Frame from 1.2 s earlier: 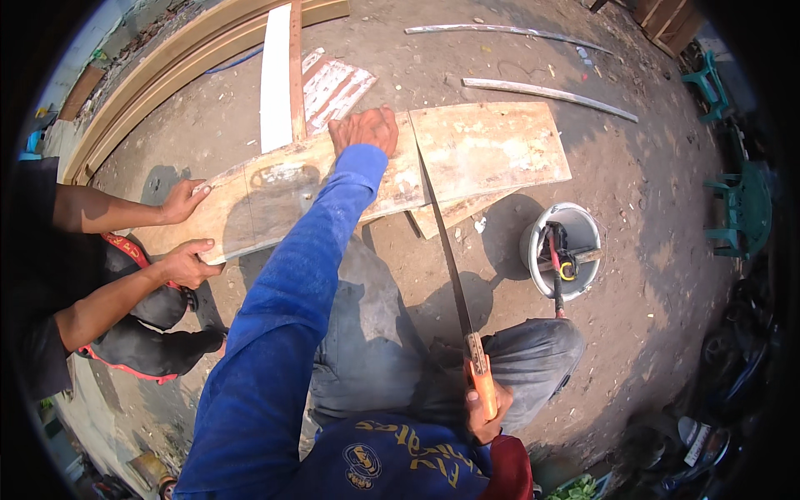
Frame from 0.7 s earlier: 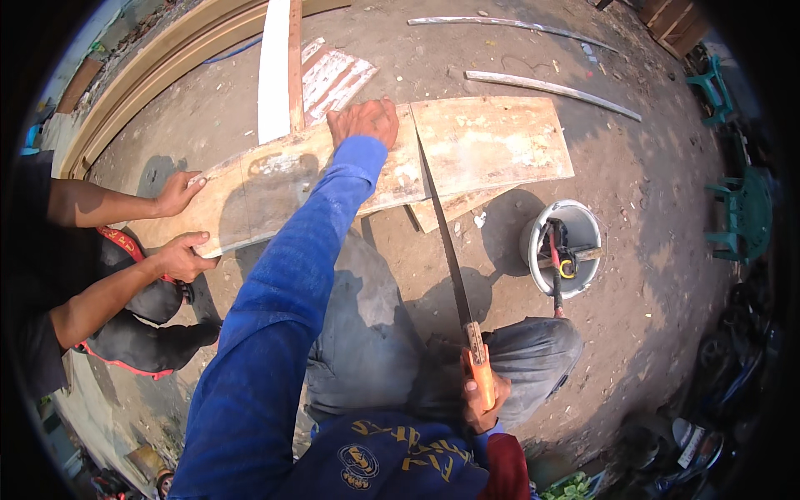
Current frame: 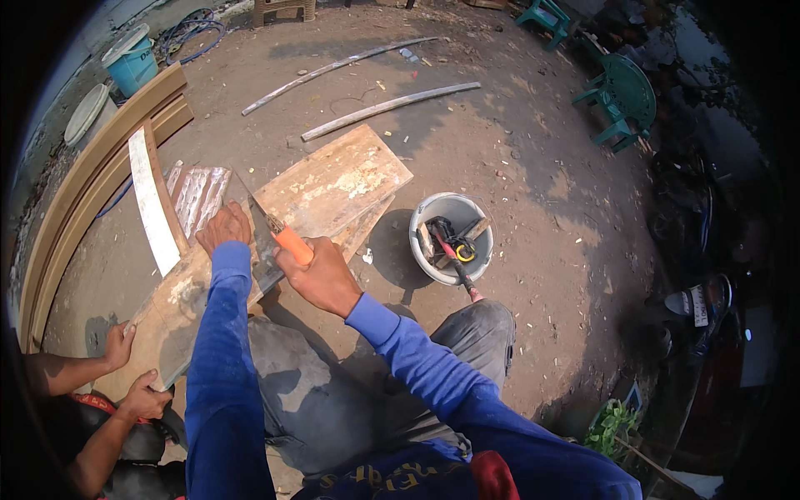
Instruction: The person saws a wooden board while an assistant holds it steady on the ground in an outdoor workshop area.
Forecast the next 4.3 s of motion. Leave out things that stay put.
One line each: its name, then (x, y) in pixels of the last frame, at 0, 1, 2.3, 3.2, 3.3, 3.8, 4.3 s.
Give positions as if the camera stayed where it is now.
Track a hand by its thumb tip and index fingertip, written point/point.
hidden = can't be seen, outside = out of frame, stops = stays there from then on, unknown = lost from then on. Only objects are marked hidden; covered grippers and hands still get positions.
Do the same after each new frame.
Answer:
hand saw with orange handle: (269, 222) (298, 257) (330, 285) (352, 322) (312, 258) (327, 291) (357, 320)
long wide weathered wooden board: (222, 269) (208, 289) (214, 287) (208, 294) (216, 286) (213, 291) (211, 292)
right hand: (283, 251)/(300, 268) (330, 305)/(338, 312) (361, 323)/(363, 328) (389, 369)/(382, 353) (350, 310)/(347, 308) (367, 332)/(366, 330) (395, 360)/(393, 355)

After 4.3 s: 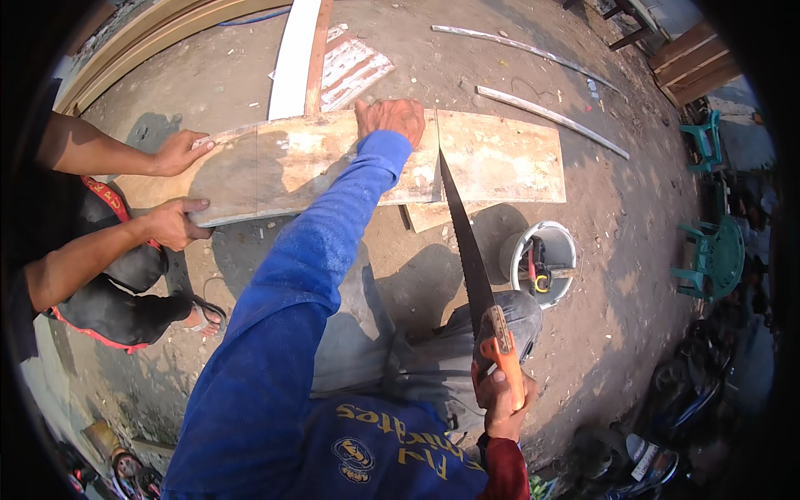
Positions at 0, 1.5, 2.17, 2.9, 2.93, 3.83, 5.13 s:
hand saw with orange handle: (481, 294) (453, 166) (453, 170) (461, 219) (464, 243) (531, 246) (543, 415)
long wide weathered wooden board: (329, 162) (329, 160) (329, 162) (325, 159) (323, 160) (303, 152) (325, 156)
left hand: (414, 103)/(402, 126) (414, 102)/(398, 124) (415, 102)/(399, 126) (413, 98)/(398, 121) (411, 99)/(395, 122) (410, 95)/(391, 109) (283, 492)/(252, 430)
right hand: (494, 349)/(485, 342) (462, 209)/(456, 231) (464, 214)/(454, 232) (471, 273)/(467, 295) (475, 307)/(468, 319) (514, 303)/(496, 299) (525, 484)/(509, 480)

